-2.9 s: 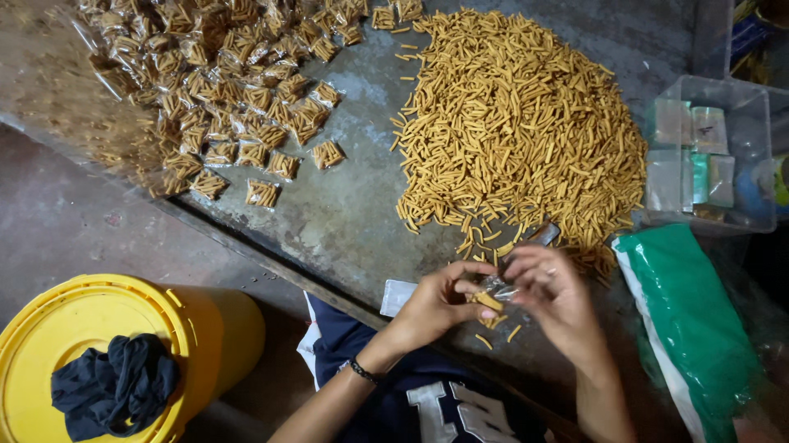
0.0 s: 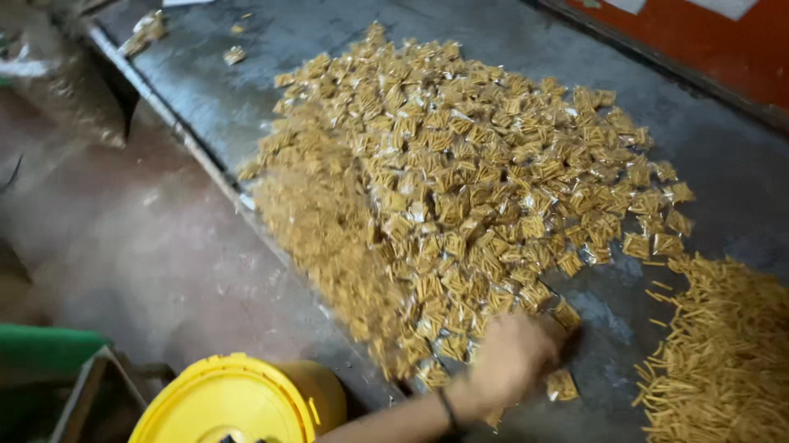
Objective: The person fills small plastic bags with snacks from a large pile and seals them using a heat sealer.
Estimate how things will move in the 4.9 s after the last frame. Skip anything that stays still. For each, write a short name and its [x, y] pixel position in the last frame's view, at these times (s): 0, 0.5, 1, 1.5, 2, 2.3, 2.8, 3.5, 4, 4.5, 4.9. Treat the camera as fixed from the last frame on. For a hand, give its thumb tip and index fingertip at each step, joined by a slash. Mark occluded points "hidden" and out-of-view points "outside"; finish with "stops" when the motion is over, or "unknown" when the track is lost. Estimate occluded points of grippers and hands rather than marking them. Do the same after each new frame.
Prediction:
left hand: [548, 358]/[543, 361] outside outside outside outside outside outside outside outside outside outside

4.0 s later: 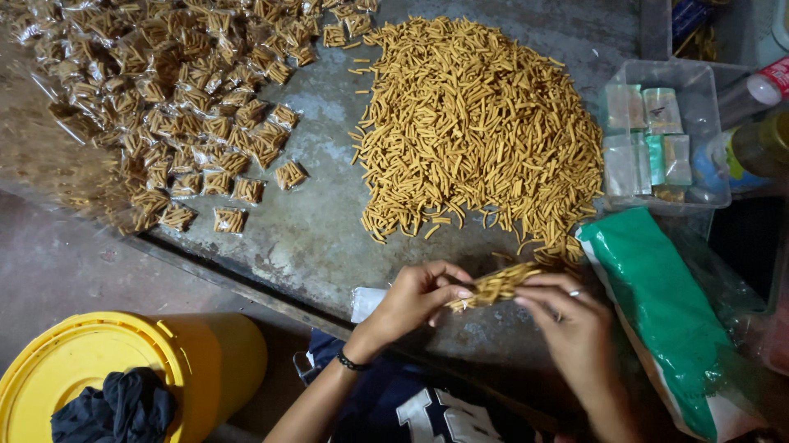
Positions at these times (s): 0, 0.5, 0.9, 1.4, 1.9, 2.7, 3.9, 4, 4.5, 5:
metal knife blade scoop: [496, 288] [491, 280] [546, 252] [518, 231] stops
small clear snack bag: [456, 302] [459, 308] [475, 303] [473, 306] [476, 313] [478, 317] [478, 324] [474, 328] [476, 306] [480, 316]
left hand: [467, 298]/[472, 289] [469, 298]/[481, 288] [479, 328]/[484, 313] [481, 330]/[479, 325] [485, 335]/[476, 320] [484, 331]/[496, 315] [471, 319]/[487, 295] [477, 327]/[485, 320] [485, 332]/[483, 323] [485, 318]/[486, 313]
right hand: [518, 309]/[517, 297] [514, 312]/[503, 296] [591, 260]/[583, 261] [479, 302]/[477, 297] [484, 302]/[477, 298] [490, 307]/[484, 291] [493, 317]/[498, 324] [490, 317]/[492, 322] [504, 302]/[492, 304] [495, 312]/[488, 315]

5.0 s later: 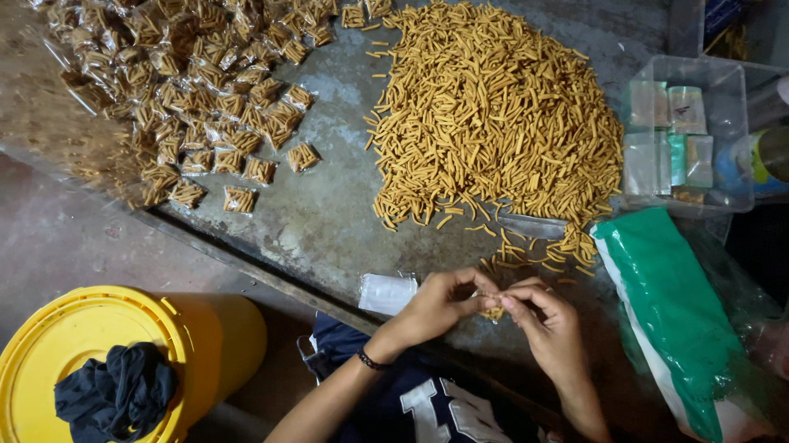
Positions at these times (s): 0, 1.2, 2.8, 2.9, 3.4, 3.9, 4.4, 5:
small clear snack bag: [493, 309] [486, 305] [477, 316] [477, 304] [465, 275] [470, 261] [406, 229] [293, 185]
left hand: [498, 311]/[499, 307] [483, 297]/[486, 297] [473, 303]/[476, 302] [471, 298]/[473, 300] [459, 270]/[457, 271] [456, 280]/[444, 293] [389, 247]/[377, 260] [232, 157]/[244, 152]

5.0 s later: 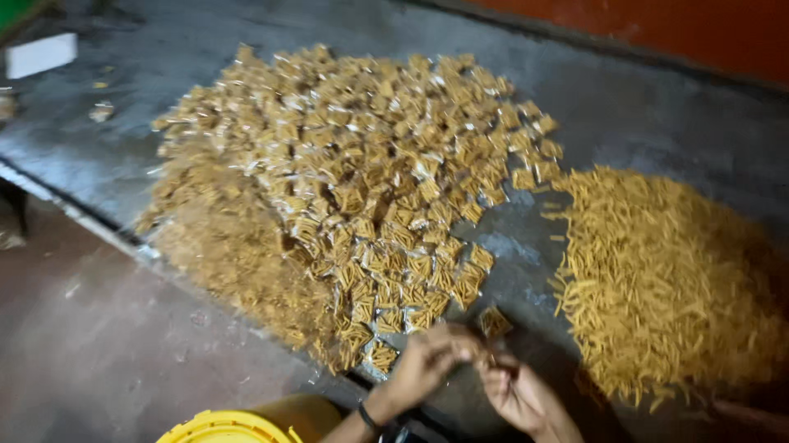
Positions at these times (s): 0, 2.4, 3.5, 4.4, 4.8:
metal knife blade scoop: [742, 410] [742, 410] [737, 387] outside outside
small clear snack bag: hidden outside outside outside [627, 433]
left hand: [474, 361]/[483, 354] outside outside outside/[661, 442] outside/[617, 410]
right hand: [498, 359]/[481, 361] outside/[743, 439] [751, 405]/[751, 406] outside outside

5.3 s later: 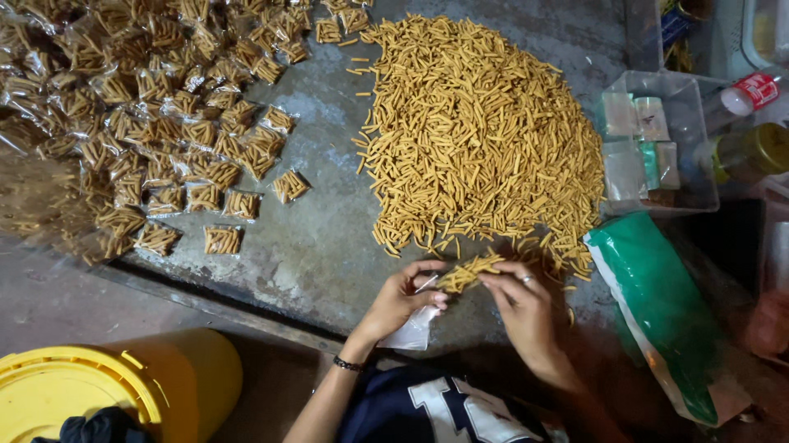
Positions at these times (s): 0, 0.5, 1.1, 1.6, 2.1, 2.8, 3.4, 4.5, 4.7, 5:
metal knife blade scoop: [469, 276] [464, 280] [467, 282] [483, 262] [442, 361] [511, 248] stops
small clear snack bag: [429, 293] [443, 293] [450, 300] [451, 289] [456, 290] [462, 291] [475, 302] [469, 307] [469, 307] [481, 327]
left hand: [446, 305]/[445, 272] [459, 297]/[462, 268] [455, 322]/[456, 312] [465, 320]/[471, 289] [457, 270]/[472, 266] [469, 307]/[478, 292] [480, 323]/[486, 305] [478, 320]/[487, 288] [478, 317]/[485, 281] [448, 287]/[479, 272]
right hand: [489, 289]/[482, 282] [469, 310]/[477, 285] [496, 291]/[495, 272] [519, 270]/[506, 255] [466, 364]/[467, 367] [493, 280]/[489, 260] [498, 285]/[488, 287] [505, 299]/[498, 281] [493, 304]/[495, 300] [525, 326]/[523, 325]

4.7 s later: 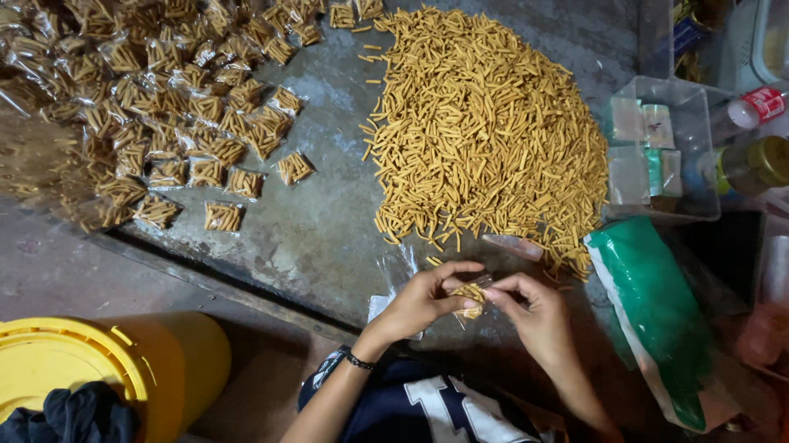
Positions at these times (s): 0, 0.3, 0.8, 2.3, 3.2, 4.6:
metal knife blade scoop: [513, 246] [513, 246] [513, 246] [513, 246] [513, 246] [491, 222]
small clear snack bag: [467, 300] [478, 321] [475, 313] [471, 284] [310, 63] hidden
left hand: [476, 310]/[485, 275] [449, 278]/[479, 266] [486, 318]/[487, 314] [463, 281]/[453, 274] [302, 66]/[293, 63] [400, 284]/[396, 279]
right hand: [491, 300]/[493, 295] [522, 321]/[520, 320] [498, 312]/[495, 300] [486, 295]/[483, 279] [519, 281]/[507, 273] [494, 227]/[496, 226]

